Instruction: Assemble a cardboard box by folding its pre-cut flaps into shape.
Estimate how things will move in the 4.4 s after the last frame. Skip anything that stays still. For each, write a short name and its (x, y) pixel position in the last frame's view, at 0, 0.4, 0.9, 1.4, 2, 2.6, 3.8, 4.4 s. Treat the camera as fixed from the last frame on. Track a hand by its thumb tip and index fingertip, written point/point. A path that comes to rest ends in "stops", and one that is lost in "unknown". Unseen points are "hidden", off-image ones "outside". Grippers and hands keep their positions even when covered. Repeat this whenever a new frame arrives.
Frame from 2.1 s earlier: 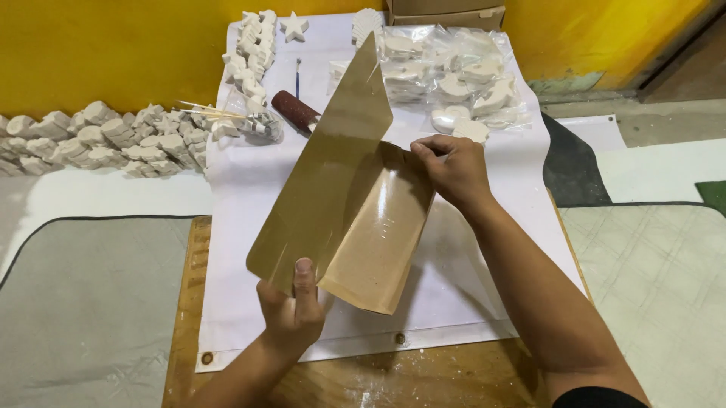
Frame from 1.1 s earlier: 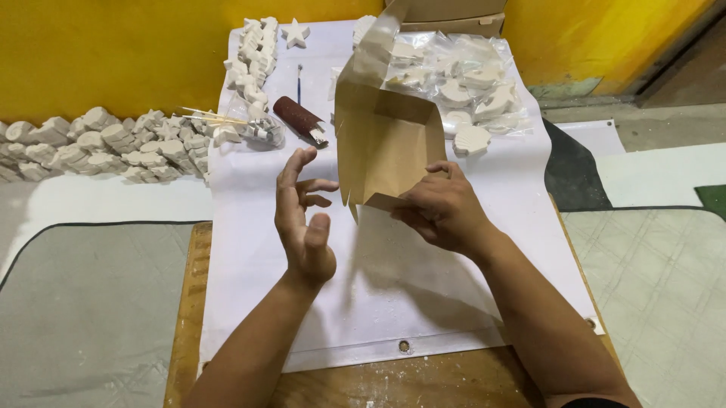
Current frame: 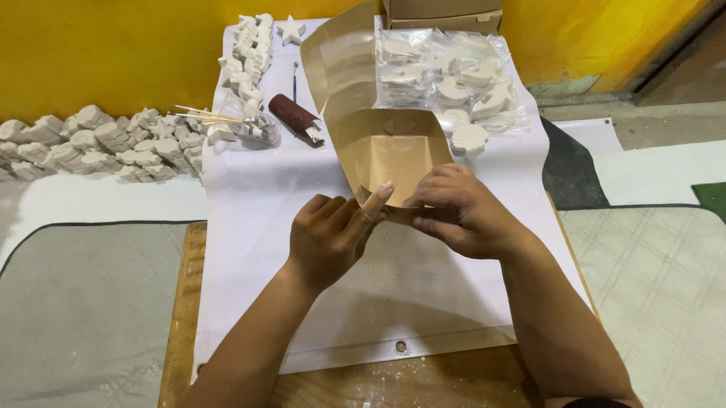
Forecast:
brown cardboard box: (380, 142) (381, 141) (377, 139) (369, 140) (378, 141) (383, 141) (399, 138) (394, 139)
left hand: (382, 212)/(389, 190) (382, 208)/(386, 181) (379, 217)/(386, 201) (387, 215)/(383, 210) (387, 213)/(376, 190) (389, 214)/(382, 192) (373, 214)/(381, 205) (376, 201)/(374, 170)
right hand: (409, 218)/(409, 218) (411, 224)/(407, 215) (404, 224)/(403, 218) (402, 227)/(408, 223) (401, 228)/(409, 221) (402, 229)/(410, 223) (407, 216)/(407, 203) (400, 208)/(400, 207)

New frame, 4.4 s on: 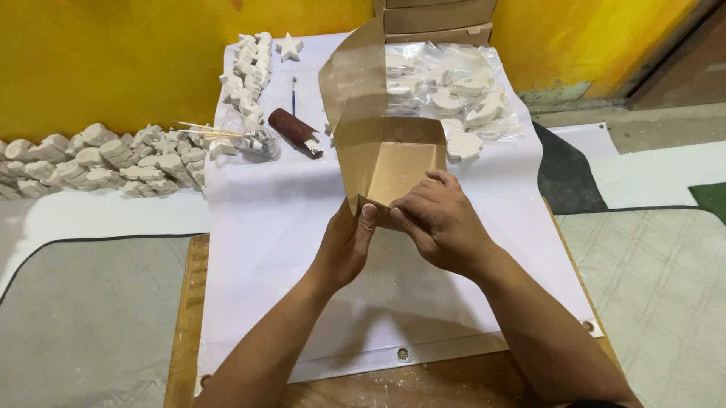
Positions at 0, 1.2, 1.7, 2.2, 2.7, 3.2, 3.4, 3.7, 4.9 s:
brown cardboard box: (383, 147) (378, 145) (375, 147) (393, 153) (386, 150) (364, 154) (338, 152) (368, 164) (356, 154)
left hand: (368, 208)/(366, 178) (360, 199)/(373, 195) (357, 200)/(370, 215) (365, 205)/(378, 221) (362, 212)/(360, 195) (330, 197)/(332, 215) (288, 181)/(291, 193) (297, 170)/(308, 174) (247, 188)/(310, 159)
right hand: (391, 214)/(390, 213) (403, 226)/(402, 221) (396, 226)/(394, 216) (395, 220)/(394, 213) (387, 222)/(386, 215) (347, 256)/(356, 226) (388, 218)/(403, 177) (457, 146)/(491, 105) (432, 156)/(438, 143)

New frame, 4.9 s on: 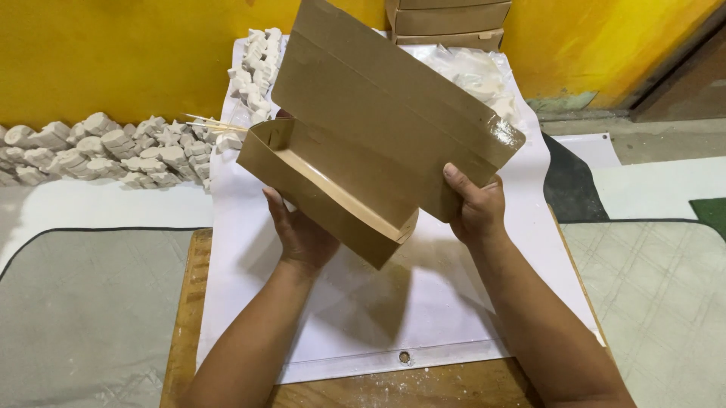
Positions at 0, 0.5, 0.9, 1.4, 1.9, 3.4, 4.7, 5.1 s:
brown cardboard box: (369, 153) (324, 176) (311, 182) (374, 186) (395, 201) (382, 207) (379, 206) (384, 201)
left hand: (259, 182)/(321, 155) (246, 161)/(305, 147) (252, 167)/(309, 153) (282, 170)/(324, 155) (318, 159)/(358, 158) (351, 206)/(379, 178) (353, 210)/(368, 162) (349, 211)/(363, 166)
right hand: (445, 157)/(451, 145) (397, 208)/(388, 192) (384, 234)/(370, 215) (461, 233)/(378, 187) (460, 195)/(396, 190) (409, 262)/(393, 184) (423, 276)/(374, 200) (427, 265)/(368, 207)

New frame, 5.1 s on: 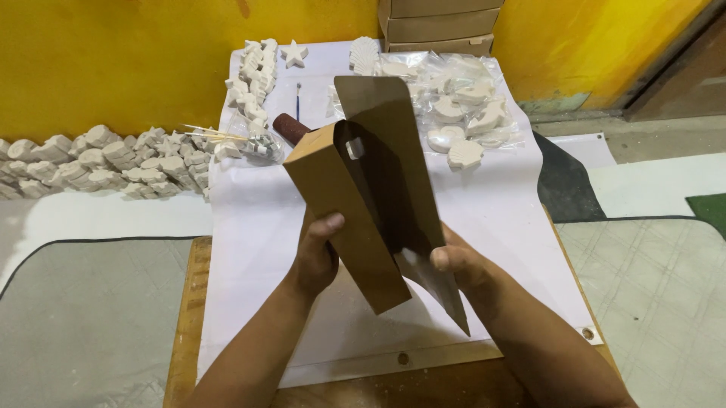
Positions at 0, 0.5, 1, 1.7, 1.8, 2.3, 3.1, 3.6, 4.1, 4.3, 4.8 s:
brown cardboard box: (374, 204) (347, 191) (339, 197) (340, 206) (335, 207) (327, 213) (369, 229) (389, 229) (358, 184) (350, 179) (333, 201)
left hand: (341, 214)/(355, 170) (311, 210)/(325, 178) (321, 215)/(327, 173) (309, 222)/(330, 183) (310, 222)/(332, 182) (302, 231)/(318, 225) (356, 238)/(376, 192) (382, 249)/(378, 180) (288, 192)/(318, 165) (288, 189)/(316, 167) (304, 201)/(333, 175)
right hand: (415, 265)/(358, 209) (402, 248)/(352, 220) (382, 315)/(356, 186) (382, 212)/(355, 222) (379, 213)/(370, 239) (382, 216)/(367, 217) (401, 196)/(381, 204) (413, 185)/(394, 206) (403, 204)/(391, 221) (386, 211)/(377, 227) (378, 218)/(375, 228)

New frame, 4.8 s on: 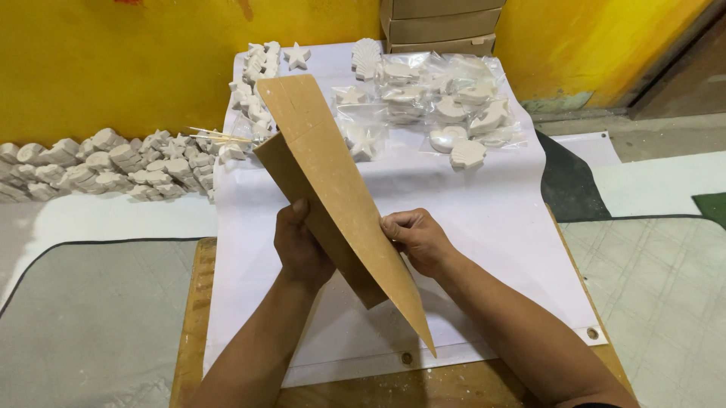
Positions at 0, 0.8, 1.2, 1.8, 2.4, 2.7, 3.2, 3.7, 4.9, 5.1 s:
brown cardboard box: (335, 204) (329, 168) (324, 178) (328, 145) (376, 222) (372, 216) (368, 211) (377, 213) (381, 211) (388, 221)
left hand: (305, 204)/(334, 178) (324, 206)/(342, 181) (334, 211)/(348, 190) (350, 203)/(336, 173) (257, 179)/(290, 184) (234, 174)/(299, 173) (293, 173)/(300, 182) (311, 183)/(317, 184) (309, 175)/(316, 180) (323, 183)/(330, 188)
right hand: (380, 220)/(377, 231) (385, 215)/(380, 229) (380, 212)/(376, 226) (431, 178)/(439, 153) (448, 166)/(453, 173) (446, 166)/(447, 176) (431, 171)/(436, 169) (447, 174)/(457, 187) (480, 153)/(442, 168) (458, 164)/(442, 179)

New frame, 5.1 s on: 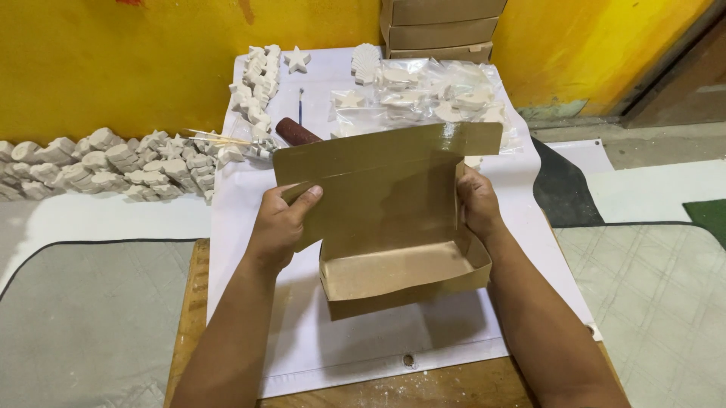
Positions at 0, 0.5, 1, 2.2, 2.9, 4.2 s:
brown cardboard box: (391, 223) (394, 228) (376, 221) (393, 219) (383, 219) (371, 227)
left hand: (327, 184)/(334, 190) (331, 184)/(335, 187) (294, 182)/(294, 181) (331, 219)/(311, 174) (305, 173)/(342, 172) (316, 184)/(307, 207)
right hand: (461, 168)/(444, 183) (457, 177)/(458, 196) (428, 192)/(428, 191) (456, 168)/(456, 182) (445, 177)/(444, 184) (429, 189)/(433, 198)

